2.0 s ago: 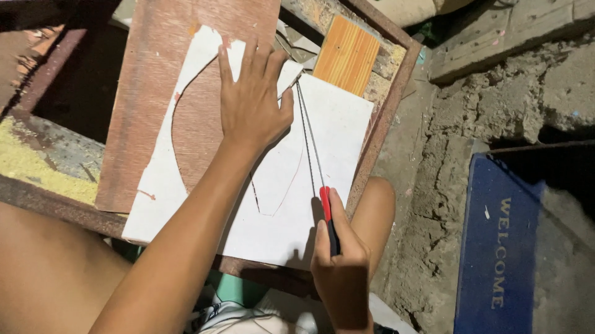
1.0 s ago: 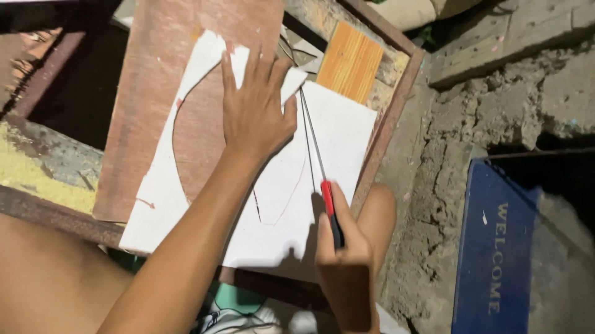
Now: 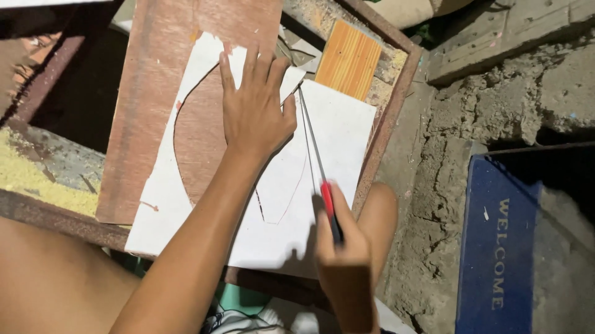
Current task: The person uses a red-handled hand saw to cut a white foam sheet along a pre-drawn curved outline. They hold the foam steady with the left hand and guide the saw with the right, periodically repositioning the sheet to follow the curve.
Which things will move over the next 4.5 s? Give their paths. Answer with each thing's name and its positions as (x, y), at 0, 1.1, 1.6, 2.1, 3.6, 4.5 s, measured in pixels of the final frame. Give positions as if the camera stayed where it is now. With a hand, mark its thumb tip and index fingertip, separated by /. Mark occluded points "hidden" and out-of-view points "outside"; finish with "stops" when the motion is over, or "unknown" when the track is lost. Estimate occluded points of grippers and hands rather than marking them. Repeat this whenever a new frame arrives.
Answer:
red-handled hand saw: (324, 184) (329, 190) (337, 216) (341, 220) (319, 150) (310, 133)
left hand: (288, 97)/(284, 64) (287, 100)/(287, 69) (286, 100)/(285, 69) (286, 97)/(285, 62) (287, 93)/(275, 62) (284, 92)/(272, 57)
right hand: (325, 214)/(333, 181) (328, 224)/(333, 191) (333, 246)/(339, 213) (343, 252)/(344, 218) (327, 191)/(330, 159) (320, 171)/(320, 141)

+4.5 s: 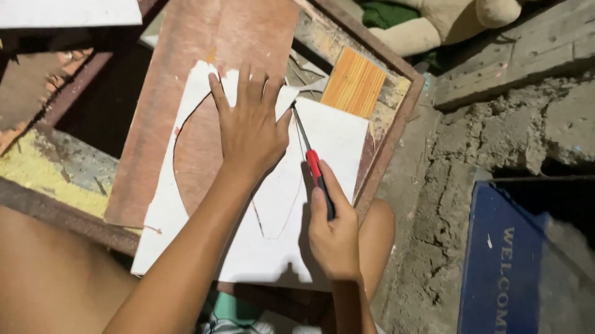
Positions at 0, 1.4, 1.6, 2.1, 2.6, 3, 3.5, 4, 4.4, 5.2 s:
red-handled hand saw: (311, 154) (312, 138) (313, 138) (307, 123) (372, 192) (353, 232) (354, 233) (351, 236) (335, 211) (332, 195)
left hand: (289, 114)/(280, 81) (290, 107)/(284, 68) (292, 112)/(287, 74) (295, 111)/(294, 81) (288, 117)/(291, 83) (287, 117)/(288, 85) stops
right hand: (318, 191)/(320, 162) (320, 177)/(324, 148) (319, 172)/(324, 145) (311, 139)/(316, 118) (388, 243)/(391, 210) (371, 289)/(372, 251) (366, 289)/(366, 251) (368, 292)/(360, 250) (344, 264)/(342, 221) (337, 231)/(338, 195)

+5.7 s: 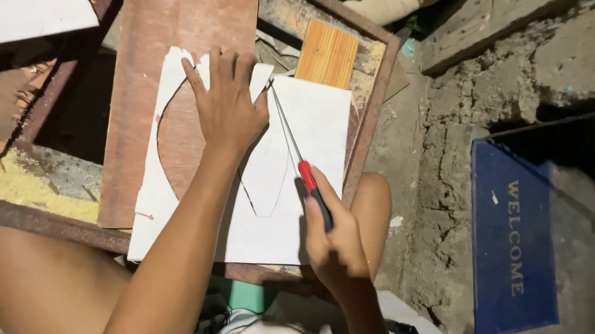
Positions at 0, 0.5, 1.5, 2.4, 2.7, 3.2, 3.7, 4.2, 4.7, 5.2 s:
red-handled hand saw: (303, 164) (296, 141) (295, 124) (306, 149) (287, 117) (287, 117) (294, 128) (287, 127) (284, 110) (282, 118)
white foam sheet with leaf-shaped cutout: (242, 165) (242, 167) (248, 168) (246, 159) (245, 158) (240, 159) (245, 162) (228, 157) (240, 161) (235, 156)
left hand: (258, 96)/(253, 67) (261, 95)/(255, 66) (261, 96)/(259, 56) (250, 91)/(248, 55) (255, 92)/(246, 53) (264, 85)/(252, 48) (267, 86)/(253, 52) (253, 84)/(248, 42) (250, 84)/(248, 47) (243, 84)/(244, 45)
right hand: (309, 198)/(309, 164) (305, 177)/(305, 146) (303, 156)/(305, 129) (318, 185)/(313, 155) (300, 156)/(296, 128) (296, 149)/(299, 122) (305, 163)/(307, 136) (297, 161)/(300, 134) (295, 140)/(291, 113) (296, 158)/(293, 129)

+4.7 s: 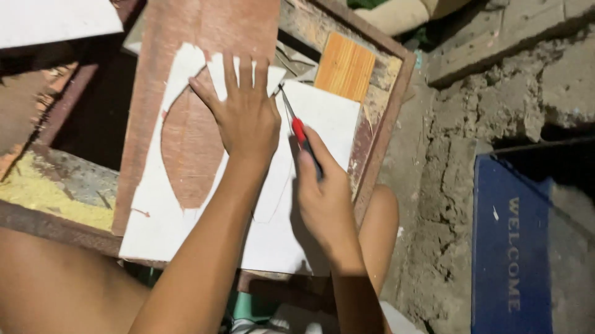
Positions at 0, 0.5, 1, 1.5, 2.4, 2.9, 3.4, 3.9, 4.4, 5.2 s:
red-handled hand saw: (297, 123) (294, 131) (293, 130) (292, 129) (304, 155) (315, 176) (295, 144) (326, 194) (305, 155) (312, 172)
left hand: (260, 91)/(260, 54) (253, 90)/(257, 52) (249, 91)/(255, 51) (248, 90)/(253, 49) (244, 90)/(250, 48) (248, 94)/(256, 47) (262, 90)/(257, 52) (246, 91)/(253, 49) (247, 90)/(253, 46) (252, 88)/(255, 45)
right hand: (307, 156)/(304, 126) (306, 173)/(304, 143) (305, 170)/(302, 141) (302, 164)/(301, 135) (319, 201)/(322, 171) (326, 211)/(326, 189) (304, 177)/(305, 149) (339, 233)/(338, 201) (318, 191)/(315, 162) (325, 209)/(325, 180)

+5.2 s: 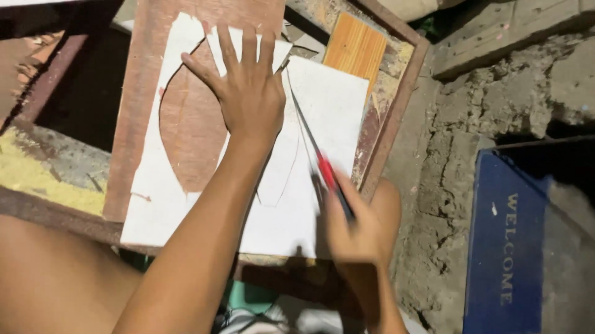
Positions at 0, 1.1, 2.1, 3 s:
red-handled hand saw: (323, 160) (345, 207) (334, 192) (318, 145)
left hand: (261, 69)/(265, 20) (251, 70)/(263, 20) (251, 75)/(264, 26) (254, 69)/(251, 20)
right hand: (336, 198)/(336, 168) (363, 251)/(352, 219) (346, 235)/(343, 206) (323, 179)/(321, 148)

